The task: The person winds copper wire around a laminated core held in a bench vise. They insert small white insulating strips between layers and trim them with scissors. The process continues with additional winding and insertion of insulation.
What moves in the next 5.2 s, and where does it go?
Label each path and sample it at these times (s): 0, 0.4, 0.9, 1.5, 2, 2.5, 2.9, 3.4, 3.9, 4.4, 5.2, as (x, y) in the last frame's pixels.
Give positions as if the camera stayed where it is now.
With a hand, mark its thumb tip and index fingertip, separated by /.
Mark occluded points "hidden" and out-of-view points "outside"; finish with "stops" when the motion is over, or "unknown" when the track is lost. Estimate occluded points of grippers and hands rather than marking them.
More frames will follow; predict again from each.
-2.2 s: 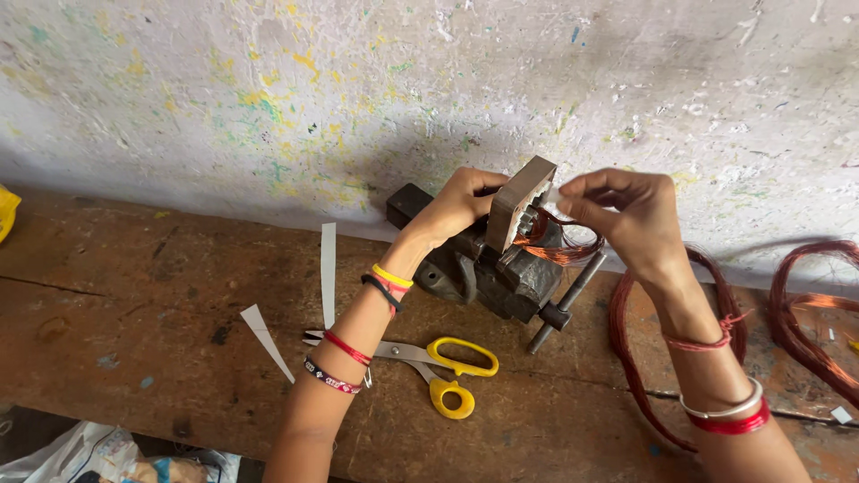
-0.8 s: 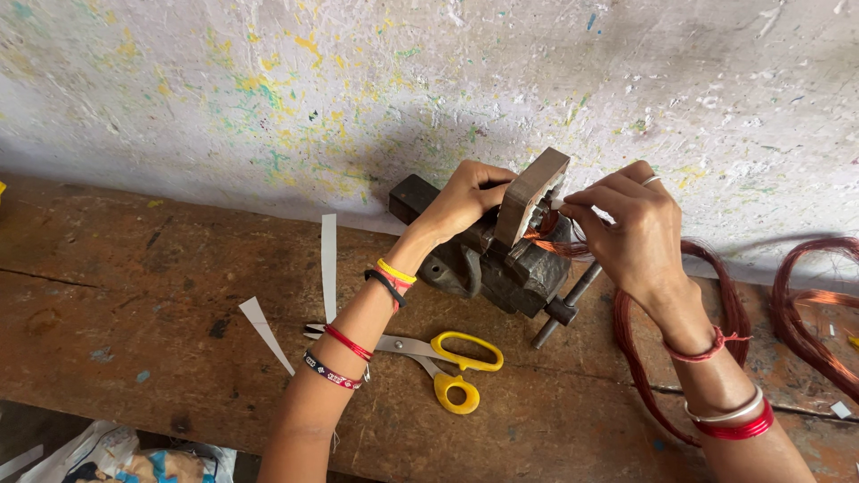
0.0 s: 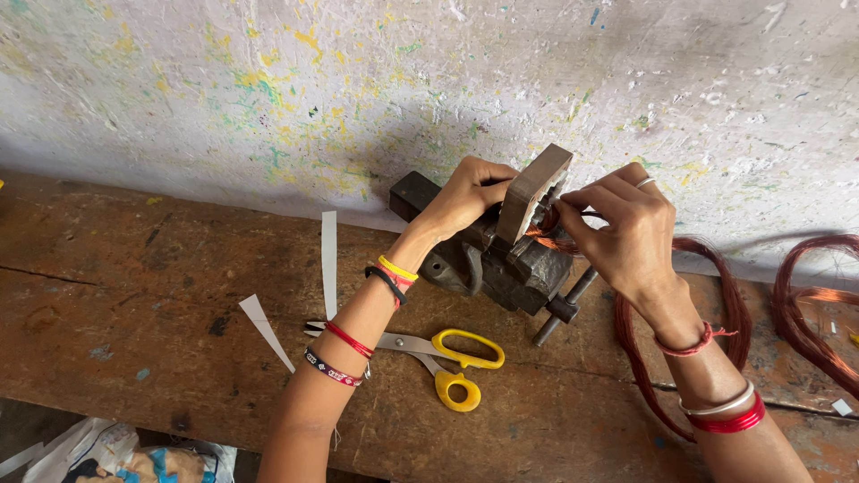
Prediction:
small copper wire coil: (554, 233) (552, 233) (549, 234) (550, 234) (556, 234) (559, 233) (561, 234) (564, 231) (564, 230) (589, 235) (589, 235)
left hand: (520, 189)/(530, 188) (522, 187)/(531, 188) (522, 187)/(530, 188) (525, 185)/(533, 186) (525, 186)/(531, 190) (525, 187)/(533, 186) (526, 188)/(535, 186) (524, 191)/(533, 183) (527, 193)/(533, 182) (463, 205)/(459, 205) (521, 402)/(571, 409)
right hand: (566, 206)/(571, 201) (566, 207)/(571, 202) (564, 210)/(567, 206) (560, 215)/(557, 199) (563, 213)/(560, 201) (555, 201)/(573, 181) (547, 199)/(556, 162) (562, 202)/(555, 182) (559, 202)/(554, 191) (595, 222)/(586, 218) (581, 414)/(572, 396)

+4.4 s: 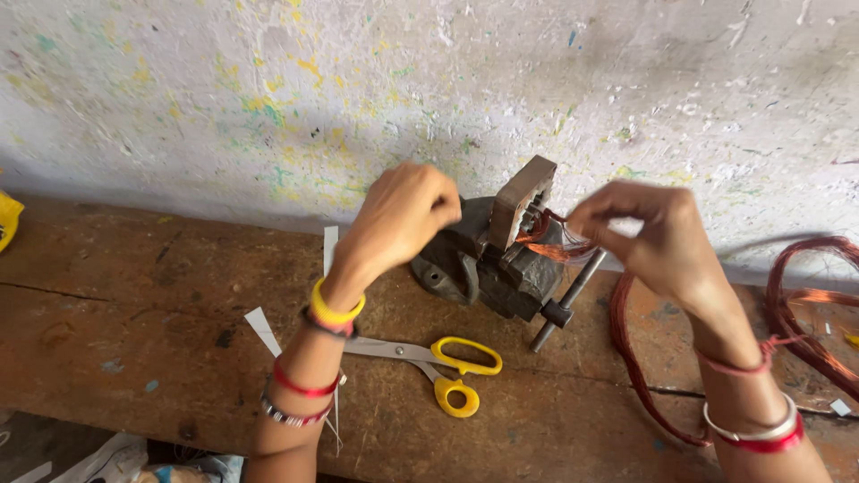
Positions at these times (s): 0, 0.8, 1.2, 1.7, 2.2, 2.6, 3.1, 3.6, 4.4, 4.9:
left hand: (452, 213)/(448, 214) (504, 397)/(552, 402) (499, 422)/(541, 438) (503, 436)/(539, 452) (511, 263)/(536, 246) (437, 392)/(470, 393) (503, 172)/(512, 145) (518, 197)/(530, 189) stops
right hand: (575, 226)/(567, 222) (561, 407)/(552, 390) (559, 439)/(548, 422) (559, 454)/(551, 433) (553, 249)/(542, 232) (624, 318)/(625, 320) (554, 206)/(555, 178) (550, 215)/(548, 199) (555, 210)/(549, 197) (547, 207)/(542, 200)

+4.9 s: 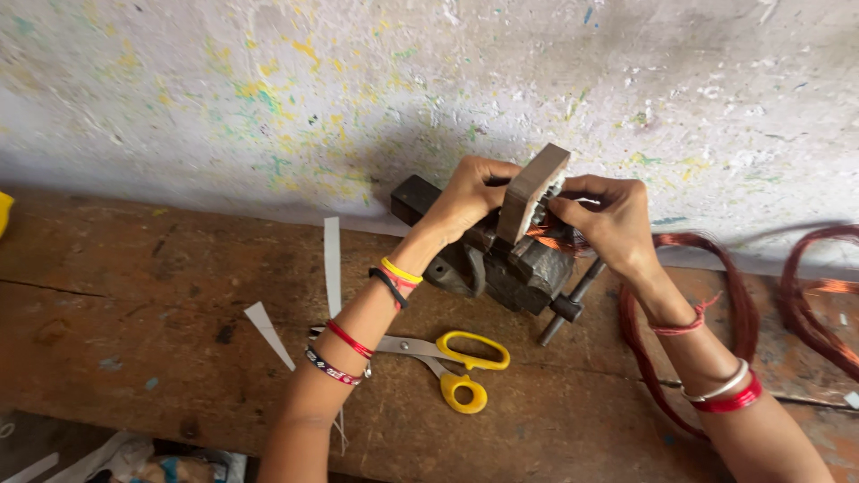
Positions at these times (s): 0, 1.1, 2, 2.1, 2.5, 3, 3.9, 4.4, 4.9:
left hand: (527, 193)/(534, 183) (522, 191)/(530, 183) (524, 189)/(533, 182) (524, 188)/(533, 182) (524, 191)/(534, 186) (517, 180)/(528, 170) (510, 189)/(515, 183) stops
right hand: (557, 203)/(552, 195) (546, 196)/(546, 191) (558, 199)/(554, 194) (558, 199)/(553, 194) (553, 201)/(552, 196) (575, 184)/(559, 182) (567, 217)/(558, 202) (571, 218)/(568, 193) (568, 215)/(566, 209)

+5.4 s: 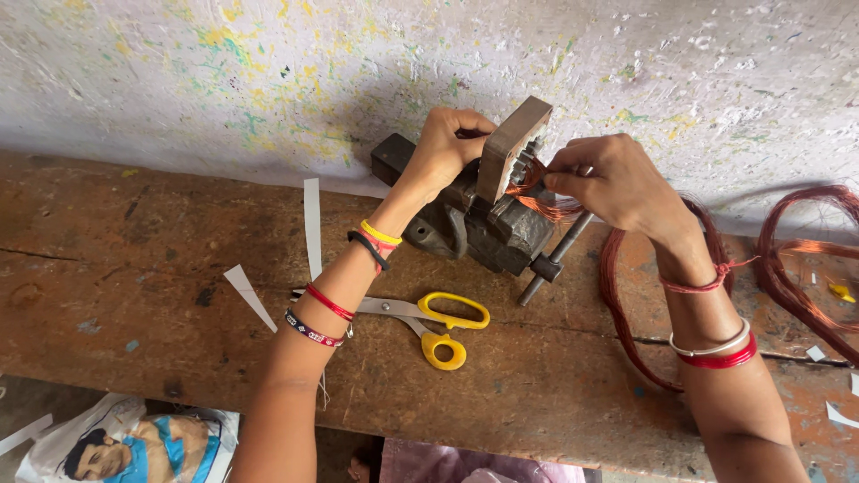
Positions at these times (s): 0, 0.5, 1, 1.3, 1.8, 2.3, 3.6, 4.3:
left hand: (499, 143)/(500, 142) (461, 142)/(487, 115) (482, 196)/(489, 165) (475, 194)/(483, 156) (476, 196)/(474, 161) (481, 194)/(467, 162) stops
right hand: (551, 179)/(547, 173) (548, 182)/(554, 156) (515, 203)/(515, 179) (513, 202)/(515, 179) (506, 204)/(513, 185) (501, 196)/(517, 177) (513, 200)/(513, 175) (511, 204)/(515, 166)

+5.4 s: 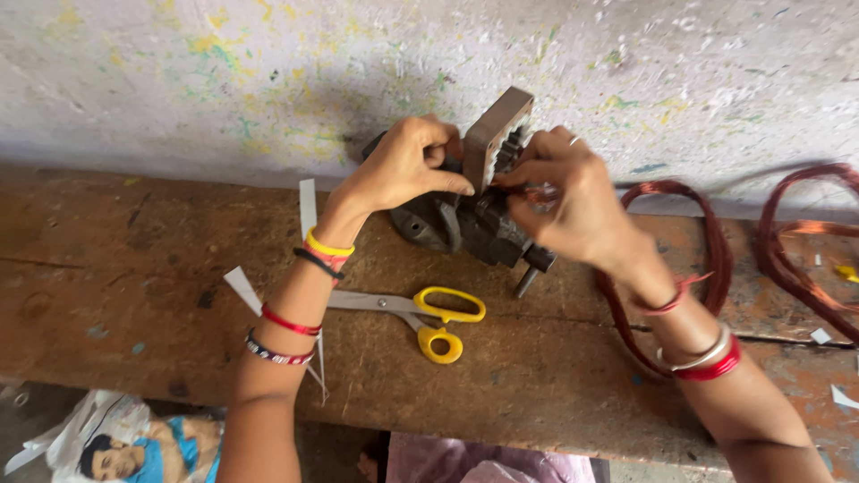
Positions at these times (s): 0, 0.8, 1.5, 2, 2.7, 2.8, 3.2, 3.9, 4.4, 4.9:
small copper wire coil: (530, 190) (546, 170) (554, 192) (551, 190) (538, 188) (537, 190) (538, 193) (539, 189) (541, 195) (545, 194)
left hand: (468, 193)/(448, 168) (541, 206)/(546, 202) (548, 243)/(559, 222) (546, 255)/(568, 229) (475, 124)/(475, 128) (478, 136)/(489, 128) (486, 134)/(489, 124) (493, 127)/(496, 118) (483, 139)/(485, 134) (480, 136)/(481, 131)
right hand: (524, 198)/(502, 184) (560, 179)/(547, 129) (574, 183)/(559, 168) (549, 184)/(547, 152) (542, 161)/(536, 147) (543, 158)/(538, 148) (531, 155)/(533, 160) (537, 151)/(531, 170) (526, 151)/(530, 155) (532, 154)/(530, 158)

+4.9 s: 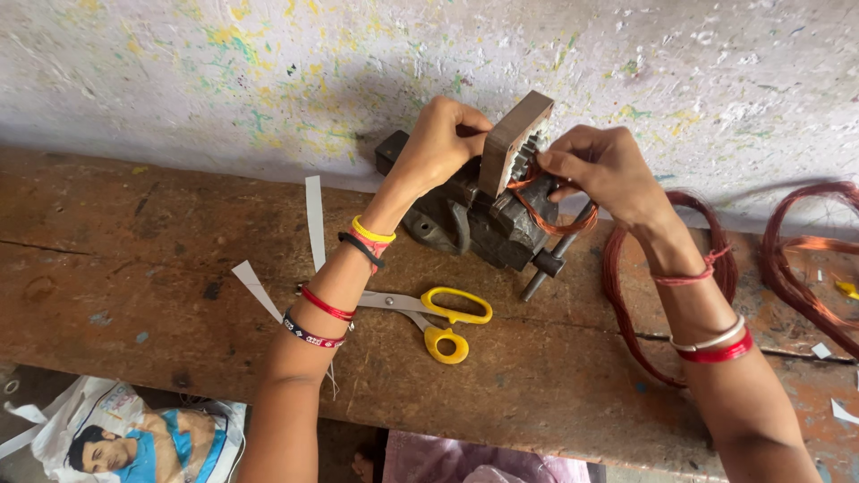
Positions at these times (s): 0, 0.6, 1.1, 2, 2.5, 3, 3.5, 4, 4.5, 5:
small copper wire coil: (552, 200) (550, 202) (550, 206) (577, 203) (575, 202) (566, 173) (534, 171) (519, 173) stops
left hand: (489, 140)/(490, 135) (491, 142)/(491, 132) (497, 140)/(493, 134) (562, 186)/(572, 180) (570, 212)/(565, 188) (569, 174)/(585, 112) (480, 129)/(483, 135) (494, 137)/(504, 143) (497, 154)/(507, 146) (493, 152)/(499, 150)
right hand: (541, 161)/(539, 164) (540, 169)/(536, 179) (537, 158)/(537, 176) (568, 225)/(579, 211) (583, 223)/(584, 213) (583, 160)/(573, 168) (527, 146)/(528, 142) (518, 153)/(531, 139) (543, 163)/(542, 139) (529, 150)/(535, 145)

